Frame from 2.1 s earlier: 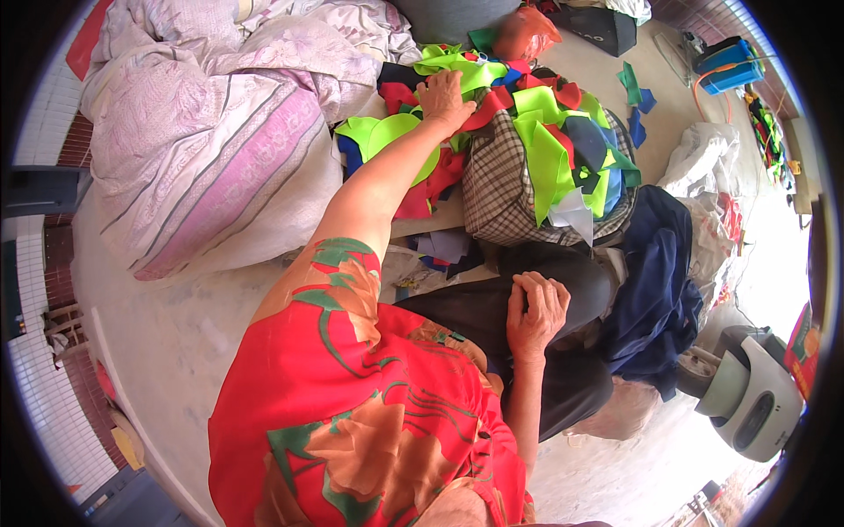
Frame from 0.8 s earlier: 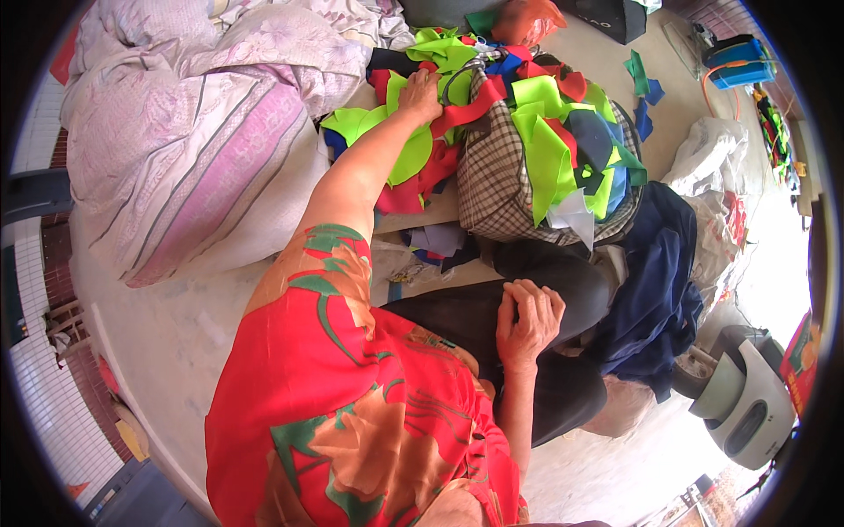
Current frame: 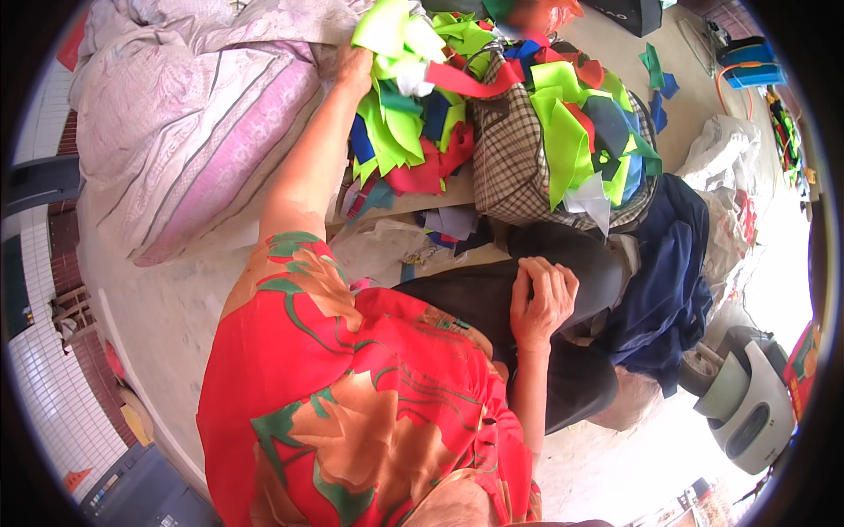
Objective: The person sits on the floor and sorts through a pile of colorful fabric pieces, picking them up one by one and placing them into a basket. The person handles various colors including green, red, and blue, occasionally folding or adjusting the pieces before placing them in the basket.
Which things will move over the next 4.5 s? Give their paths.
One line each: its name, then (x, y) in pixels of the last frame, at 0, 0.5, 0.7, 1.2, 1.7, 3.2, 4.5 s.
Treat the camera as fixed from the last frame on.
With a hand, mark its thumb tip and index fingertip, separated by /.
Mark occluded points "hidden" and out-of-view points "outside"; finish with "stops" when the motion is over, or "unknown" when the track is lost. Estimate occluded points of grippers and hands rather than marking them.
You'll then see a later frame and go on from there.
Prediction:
bunch of neon green fabric pieces: (396, 40) (370, 7) (420, 47) (388, 42) (468, 131) (497, 175) (467, 173)
left hand: (370, 33)/(368, 32) outside (375, 31)/(385, 20) (352, 11)/(362, 3) (436, 72)/(469, 60) (491, 149)/(501, 140) (464, 124)/(481, 117)
right hand: (526, 267)/(527, 263) (529, 270)/(529, 265) (528, 270)/(529, 265) (528, 271)/(528, 266) (529, 215)/(574, 178) (508, 201)/(526, 199) (540, 200)/(569, 189)

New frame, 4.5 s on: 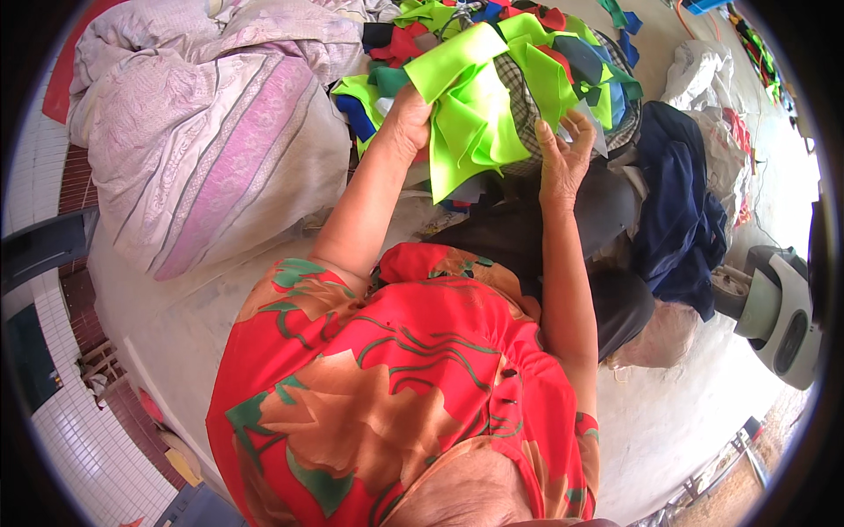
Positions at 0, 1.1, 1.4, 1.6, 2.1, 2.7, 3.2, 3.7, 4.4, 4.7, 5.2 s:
bunch of neon green fabric pieces: (467, 108) (499, 173) (457, 160) (433, 134) (476, 160) (517, 164) (531, 164) (549, 165) (547, 152) (536, 164) (527, 162)
left hand: (455, 68)/(468, 63) (481, 164)/(497, 145) (446, 143)/(462, 125) (419, 119)/(436, 108) (465, 142)/(483, 133) (507, 134)/(520, 118) (513, 133)/(519, 108) (543, 147)/(552, 127) (497, 103)/(527, 113) (511, 110)/(538, 124) (521, 111)/(543, 123)
right hand: (537, 125)/(562, 115) (593, 140)/(586, 128) (587, 138)/(587, 128) (583, 133)/(584, 126) (705, 220)/(704, 224) (592, 150)/(599, 141) (581, 150)/(597, 124) (562, 146)/(589, 129) (601, 153)/(603, 140) (565, 154)/(571, 143) (514, 171)/(535, 141)

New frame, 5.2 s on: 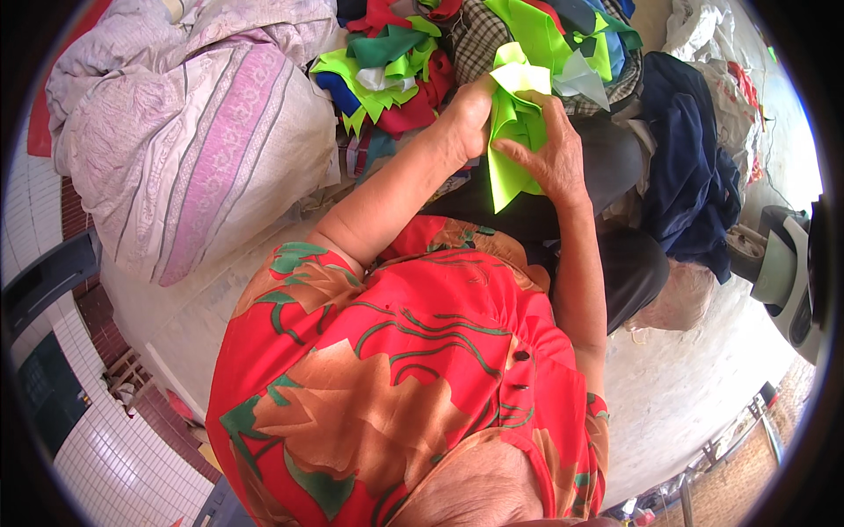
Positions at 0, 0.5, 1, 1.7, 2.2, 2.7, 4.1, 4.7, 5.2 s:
bunch of neon green fabric pieces: (514, 121) (549, 127) (554, 122) (421, 71) (380, 46) (390, 39) stops
folded neon green fabric piece: (535, 32) (535, 32) (535, 32) (535, 32) (535, 32) (547, 37) (650, 104) (644, 111) (598, 114)
red fabric piece: (546, 13) (546, 13) (546, 13) (546, 13) (546, 13) (546, 13) (546, 13) (543, 17) (519, 21)
left hand: (507, 67)/(534, 77) (527, 118)/(543, 87) (492, 75)/(506, 66) (412, 54)/(408, 39) (401, 42)/(375, 28) (539, 24)/(530, 6) (573, 84)/(566, 69) (536, 38)/(533, 26) outside
right hand: (506, 132)/(526, 97) (583, 104)/(577, 89) (592, 111)/(591, 94) (561, 137)/(570, 113) (564, 136)/(570, 127) (568, 136)/(572, 128) (595, 120)/(612, 94) (590, 120)/(607, 96) (606, 113)/(610, 97)

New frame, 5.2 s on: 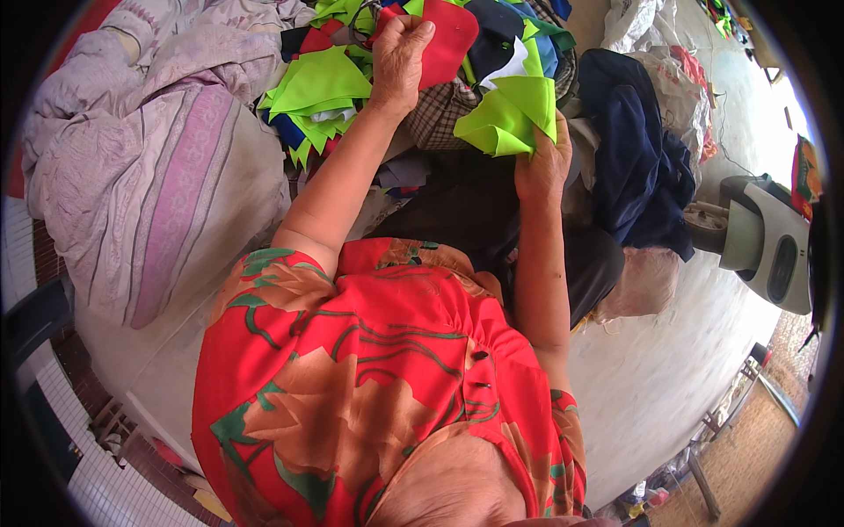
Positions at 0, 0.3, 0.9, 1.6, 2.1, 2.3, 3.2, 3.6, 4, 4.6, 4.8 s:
folded neon green fabric piece: (508, 116) (506, 110) (494, 117) (483, 122) (484, 122) (483, 120) (473, 130) (473, 118) (471, 133) (468, 132) (472, 139)
red fabric piece: (440, 40) outside (481, 12) (436, 70) outside outside (323, 1) (554, 199) (357, 34) (505, 285) (495, 63)
navy fabric piece: (493, 34) (493, 34) (493, 34) (489, 34) outside outside outside (596, 211) outside (567, 338) (572, 27)
left hand: (428, 20)/(426, 20) outside outside (471, 37)/(472, 22) outside unknown
right hand: (536, 115)/(540, 99) (530, 112)/(536, 96) (511, 117)/(517, 101) (497, 128)/(503, 109) (496, 127)/(502, 109) (493, 124)/(499, 106) (479, 136)/(487, 113) (482, 143)/(490, 123) (487, 144)/(484, 114) (471, 140)/(478, 117) (486, 144)/(485, 119)

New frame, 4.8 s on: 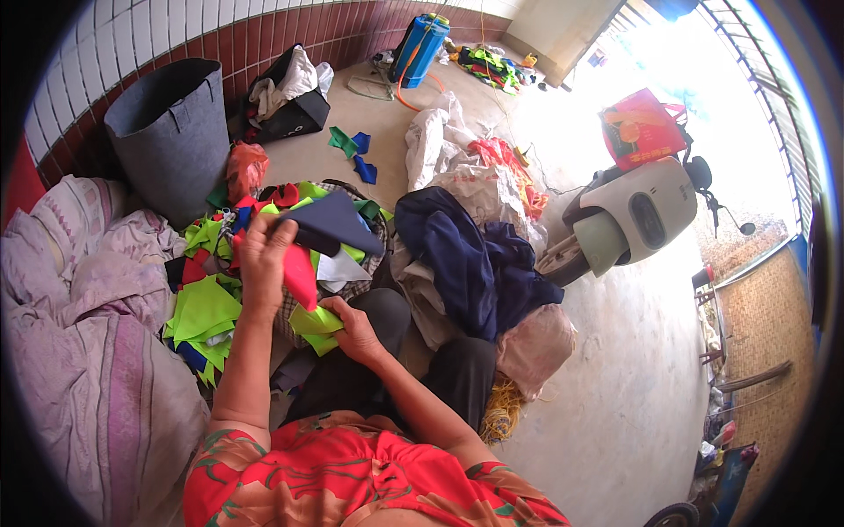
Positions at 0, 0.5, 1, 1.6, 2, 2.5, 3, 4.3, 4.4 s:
folded neon green fabric piece: (316, 327) (303, 309) (312, 323) (302, 311) (311, 325) (309, 320) (311, 325) (325, 322) (324, 324)
red fabric piece: (298, 274) (249, 263) (206, 253) (338, 350) (207, 257) (351, 379) (242, 254) (253, 294) (253, 296)
navy fabric piece: (332, 224) (429, 340) (182, 200) (407, 342) (159, 223) (398, 365) (162, 215) (268, 250) (267, 252)
left hand: (288, 229)/(290, 228) (369, 342)/(367, 332) (164, 218)/(171, 224) (370, 322)/(365, 315) (161, 222)/(166, 221) (393, 353)/(393, 347) (217, 203)/(216, 193) (245, 242)/(242, 228) (242, 244)/(241, 230)

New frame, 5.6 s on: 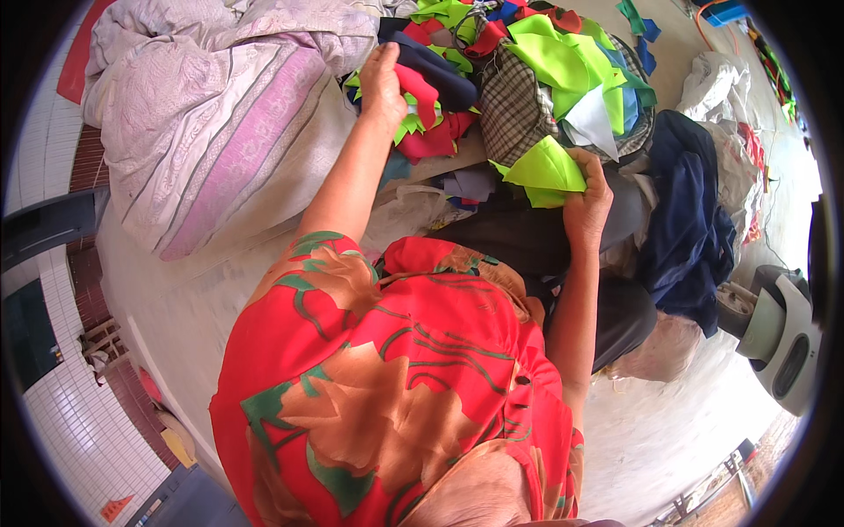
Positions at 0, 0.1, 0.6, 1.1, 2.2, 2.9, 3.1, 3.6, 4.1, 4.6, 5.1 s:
navy fabric piece: (435, 69) (408, 48) stops
neon green fabric scrap: (554, 63) (554, 63) (554, 63) (554, 63) (557, 103) (547, 149) (539, 143) (530, 157) (528, 159) stops
small beige fabric scrap: hidden hidden hidden hidden hidden (551, 64) (551, 64) (552, 67) (551, 82) (557, 101) (554, 90)
left hand: (397, 45)/(401, 45) (393, 39)/(390, 35) (496, 56)/(482, 46) (525, 59)/(506, 44) (570, 95)/(575, 86) (552, 122)/(550, 124) (543, 69)/(534, 70) (552, 66)/(541, 52) (542, 62)/(548, 66) (559, 97)/(558, 92) (562, 77)/(556, 71)
right hand: (576, 181)/(570, 154) (575, 180)/(569, 153) (572, 179)/(570, 155) (568, 177)/(566, 155) (574, 173)/(582, 146) (575, 166)/(583, 152) (575, 169)/(581, 157) (562, 175)/(567, 162) stops

